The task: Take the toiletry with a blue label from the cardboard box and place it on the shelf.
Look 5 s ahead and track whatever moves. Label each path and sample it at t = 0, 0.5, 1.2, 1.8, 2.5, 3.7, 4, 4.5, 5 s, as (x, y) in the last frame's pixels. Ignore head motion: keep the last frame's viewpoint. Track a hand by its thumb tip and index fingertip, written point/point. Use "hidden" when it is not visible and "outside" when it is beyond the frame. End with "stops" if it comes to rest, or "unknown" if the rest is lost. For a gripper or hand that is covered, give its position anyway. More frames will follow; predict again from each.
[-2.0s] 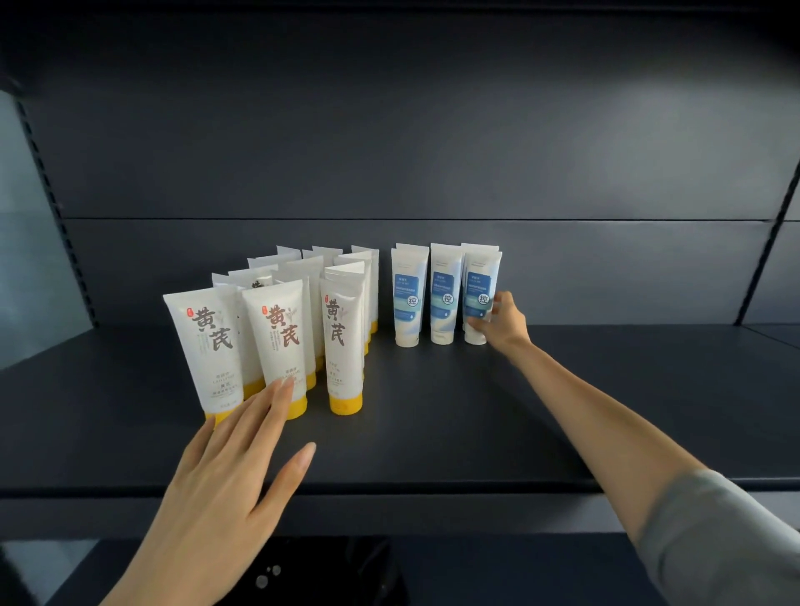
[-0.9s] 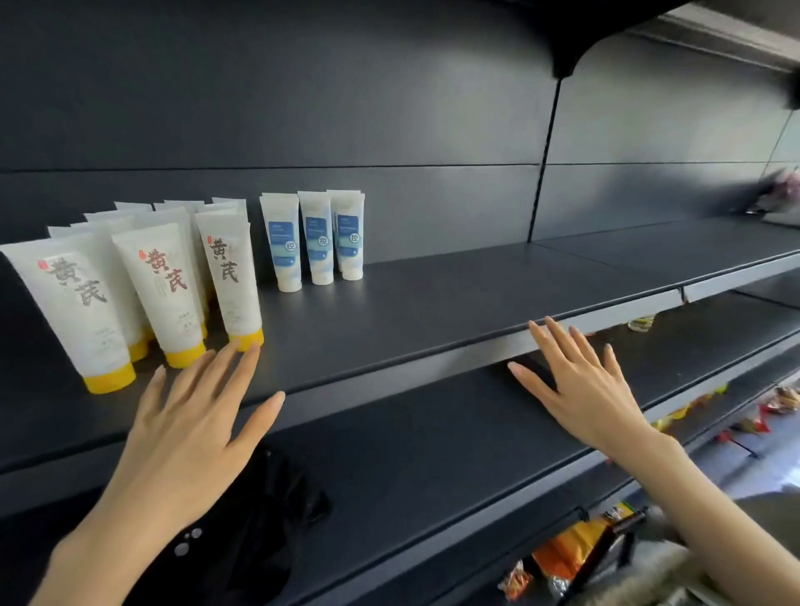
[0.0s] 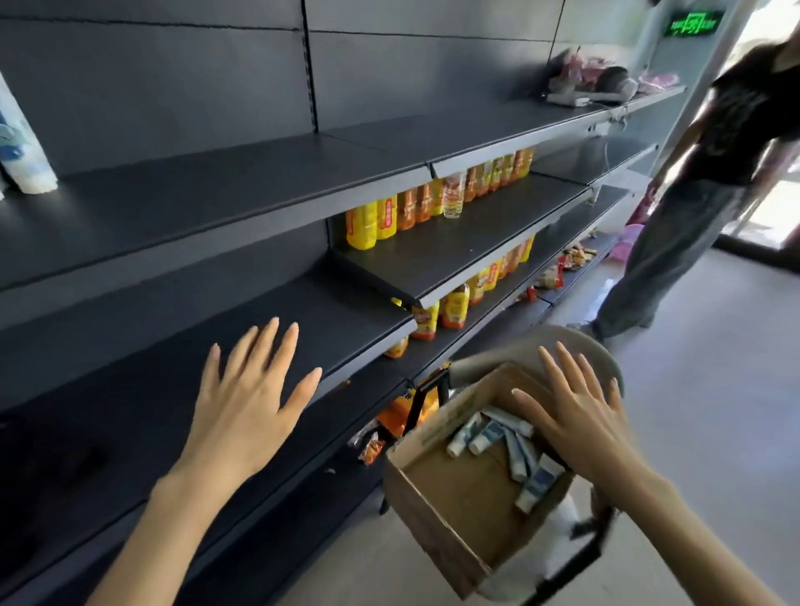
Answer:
white tube with blue label: (540, 482) (540, 482) (540, 482) (539, 476) (498, 436) (451, 386) (447, 387) (435, 393) (396, 383)
white tube with blue label: (486, 436) (486, 436) (486, 436) (486, 436) (486, 436) (489, 435) (489, 437) (483, 440) (462, 387)
left hand: (314, 372)/(291, 317) (399, 360)/(388, 328) (460, 382)/(454, 368) (486, 399)/(481, 387) (483, 422)/(481, 415) (459, 387)/(456, 384) (454, 387)/(453, 386) (440, 389)/(441, 388) (403, 392)/(405, 380)
right hand: (518, 394)/(539, 343) (539, 432)/(570, 411) (498, 457)/(525, 454) (521, 477)/(551, 491) (487, 439)/(492, 439) (479, 439)/(489, 447) (475, 436)/(492, 445) (468, 446)/(484, 452) (453, 399)/(456, 392)

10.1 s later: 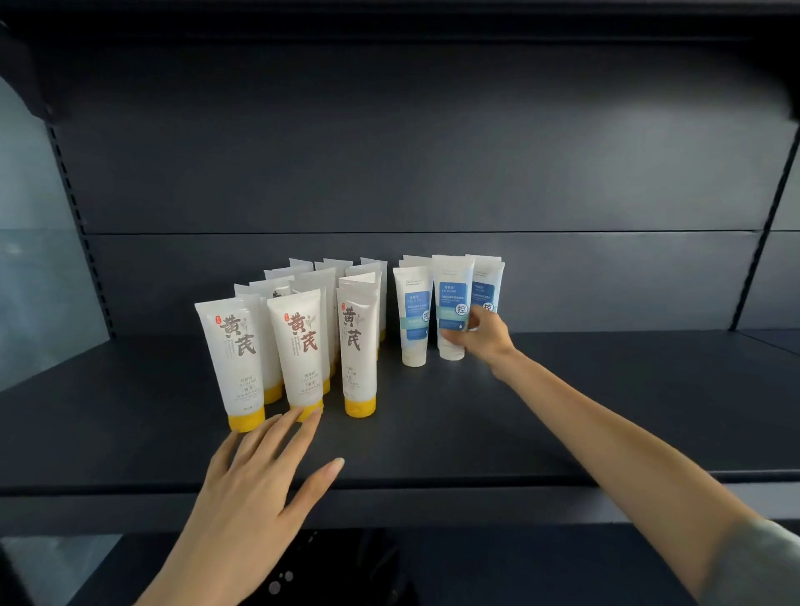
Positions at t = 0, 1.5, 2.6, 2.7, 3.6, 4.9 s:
left hand: (342, 451)/(321, 419) (375, 517)/(343, 456) outside outside outside outside
right hand: (442, 330)/(453, 319) (666, 542)/(682, 453) outside outside outside outside

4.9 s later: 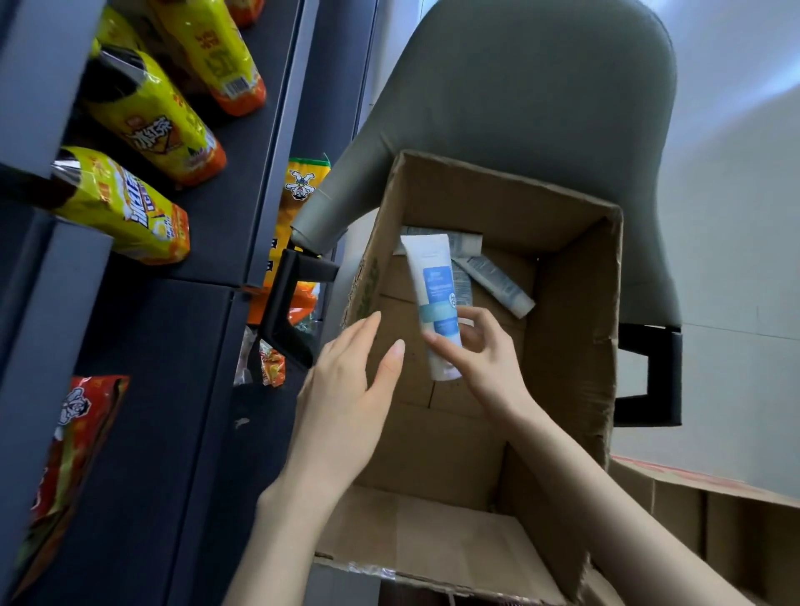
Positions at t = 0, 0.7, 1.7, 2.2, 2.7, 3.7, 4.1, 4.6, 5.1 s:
white tube with blue label: (435, 304) (396, 329) (336, 331) (311, 378) outside hidden hidden hidden hidden
white tube with blue label: (462, 289) (462, 289) (453, 292) (437, 326) (412, 422) hidden hidden hidden hidden
left hand: (399, 340)/(382, 298) (414, 332)/(407, 316) (346, 323)/(349, 311) (321, 373)/(325, 351) outside/(295, 587) unknown
right hand: (425, 335)/(443, 313) (413, 376)/(411, 337) (443, 307)/(463, 269) (431, 338)/(453, 305) (427, 450)/(388, 377) unknown

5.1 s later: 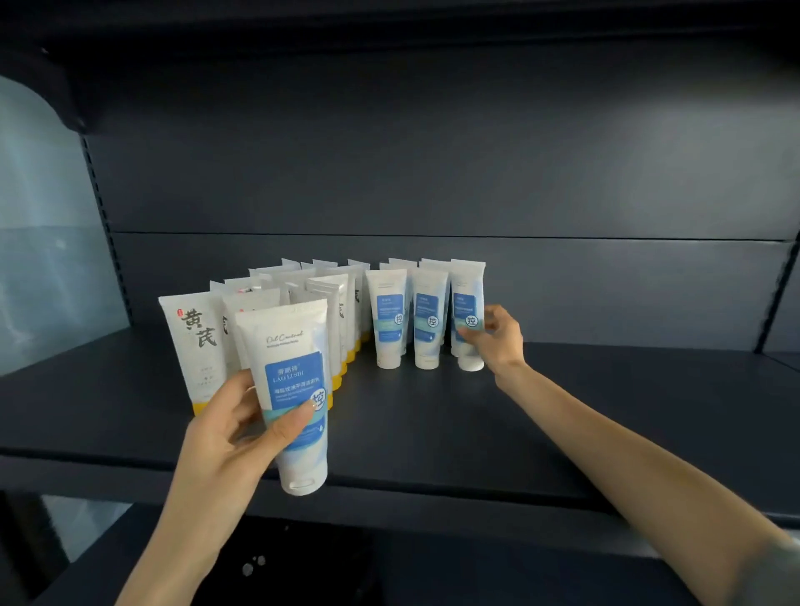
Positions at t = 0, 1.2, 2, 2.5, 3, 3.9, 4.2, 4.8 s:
white tube with blue label: (292, 395) (341, 358) (377, 313) (378, 326) (375, 326) (375, 326) hidden hidden
left hand: (306, 416)/(299, 378) (358, 383)/(356, 336) (265, 436)/(254, 356) (195, 479)/(203, 394) (237, 479)/(254, 390) outside/(481, 514) outside outside
right hand: (457, 327)/(470, 312) (413, 371)/(417, 342) (357, 349)/(373, 325) (367, 353)/(391, 336) (387, 349)/(413, 335) outside unknown

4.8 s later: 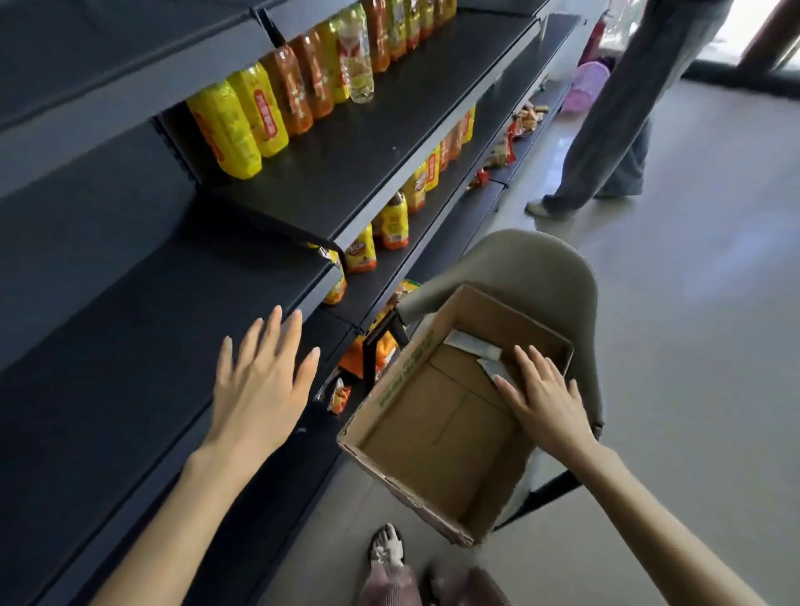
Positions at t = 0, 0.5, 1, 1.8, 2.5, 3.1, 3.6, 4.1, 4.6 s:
white tube with blue label: (498, 374) (498, 374) (498, 374) (498, 374) (487, 380) (439, 340) (431, 335) (410, 315) (403, 323)
left hand: (315, 351)/(292, 307) (387, 346)/(382, 315) (414, 339)/(405, 320) (417, 332)/(416, 321) (411, 343)/(414, 330) (445, 340)/(438, 327) (441, 342)/(438, 330) (421, 317)/(415, 314) (412, 324)/(408, 322)
right hand: (496, 375)/(518, 340) (470, 384)/(497, 369) (474, 390)/(496, 378) (497, 392)/(504, 393) (469, 380)/(496, 375) (453, 348)/(437, 349) (450, 351)/(428, 354) (478, 364)/(476, 343) (477, 364)/(469, 335)

